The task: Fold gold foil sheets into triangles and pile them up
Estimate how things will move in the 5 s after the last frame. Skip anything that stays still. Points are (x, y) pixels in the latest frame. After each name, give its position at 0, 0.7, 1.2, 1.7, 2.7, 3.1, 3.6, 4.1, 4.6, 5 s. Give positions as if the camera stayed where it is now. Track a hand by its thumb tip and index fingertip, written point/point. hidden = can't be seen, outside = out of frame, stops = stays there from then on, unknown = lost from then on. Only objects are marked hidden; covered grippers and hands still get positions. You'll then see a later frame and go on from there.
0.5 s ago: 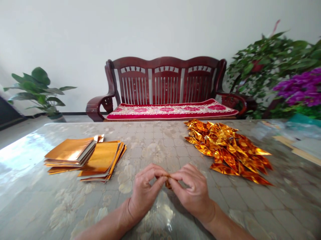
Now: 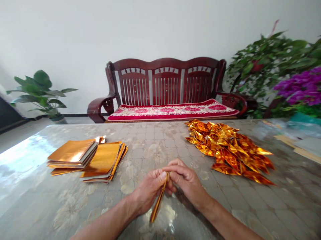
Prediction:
folded gold foil piece: (160, 198) (151, 186) (165, 163) (163, 169) (165, 170) (166, 171) (163, 169) (166, 169) (164, 168) (167, 169)
left hand: (168, 171)/(171, 185) (165, 179)/(162, 182) (153, 158)/(160, 158) (161, 162)/(159, 160) (154, 161)/(160, 161) (160, 168)/(161, 164) (157, 166)/(154, 164) (159, 167)/(158, 165) (154, 166)/(157, 167) (157, 168)/(161, 170)
right hand: (171, 172)/(164, 172) (164, 177)/(162, 178) (175, 161)/(178, 166) (172, 165)/(176, 171) (173, 166)/(178, 170) (173, 166)/(179, 170) (172, 168)/(175, 171) (175, 164)/(177, 169) (173, 164)/(175, 168) (176, 168)/(175, 171)

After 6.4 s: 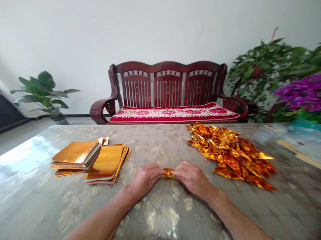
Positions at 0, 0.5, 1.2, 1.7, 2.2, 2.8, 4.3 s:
left hand: (164, 174)/(169, 174) (164, 175)/(170, 177) (167, 179)/(170, 181) (166, 177)/(169, 179) (166, 176)/(168, 178) (166, 175)/(168, 178) (169, 178)/(170, 183)

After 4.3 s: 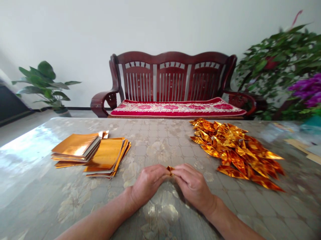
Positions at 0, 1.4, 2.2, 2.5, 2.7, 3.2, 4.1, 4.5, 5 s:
left hand: (169, 175)/(171, 179) (167, 172)/(170, 174) (165, 177)/(165, 182) (162, 181)/(166, 186) (162, 178)/(165, 183) (165, 168)/(171, 166) (166, 167)/(170, 172) stops
right hand: (175, 174)/(169, 175) (173, 173)/(169, 172) (174, 174)/(170, 176) (174, 177)/(170, 182) (172, 174)/(169, 179) (176, 168)/(170, 165) (176, 168)/(171, 171) stops

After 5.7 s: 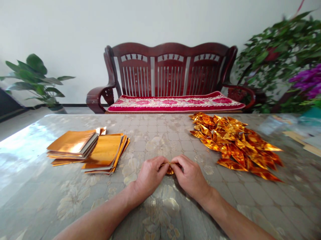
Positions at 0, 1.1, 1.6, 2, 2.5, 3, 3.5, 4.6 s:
folded gold foil piece: (170, 169) (169, 162) (172, 163) (172, 164) (171, 164) (172, 169) (172, 178) (172, 171)
left hand: (166, 164)/(169, 169) (166, 162)/(168, 159) (168, 168)/(172, 167) (169, 168)/(172, 168) (170, 166)/(172, 169) (171, 174)/(171, 176) (174, 185)/(169, 187) (167, 172)/(171, 173)
right hand: (174, 164)/(172, 167) (177, 165)/(171, 164) (177, 165)/(174, 166) (176, 165)/(173, 167) (175, 166)/(172, 167) (173, 172)/(172, 174) (172, 182)/(172, 185) (176, 170)/(176, 172)

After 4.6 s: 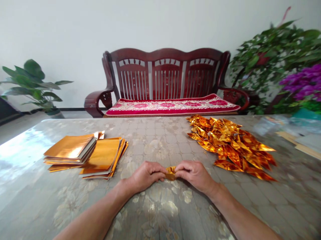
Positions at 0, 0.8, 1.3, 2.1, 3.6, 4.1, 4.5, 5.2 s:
folded gold foil piece: (171, 173) (168, 168) (168, 167) (167, 163) (167, 164) (166, 166) (168, 168) (167, 162)
left hand: (165, 175)/(170, 176) (163, 169)/(165, 171) (166, 170)/(168, 172) (163, 166)/(166, 167) (161, 165)/(162, 171) (160, 167)/(165, 170) (161, 170)/(166, 174) (158, 161)/(162, 165)
right hand: (174, 172)/(174, 174) (178, 173)/(167, 171) (175, 171)/(168, 171) (173, 167)/(165, 166) (176, 167)/(168, 166) (171, 170)/(165, 170) (171, 170)/(164, 170) (180, 164)/(170, 165)

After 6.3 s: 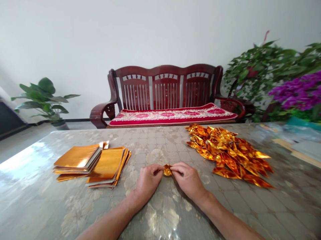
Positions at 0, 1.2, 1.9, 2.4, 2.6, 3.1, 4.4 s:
folded gold foil piece: (168, 171) (171, 167) (168, 166) (168, 168) (169, 167) (192, 144) (211, 128)
right hand: (174, 170)/(168, 171) (181, 166)/(175, 163) (182, 169)/(170, 166) (179, 170)/(173, 171) (181, 168)/(175, 171) (201, 150)/(196, 150) (216, 130)/(214, 131)

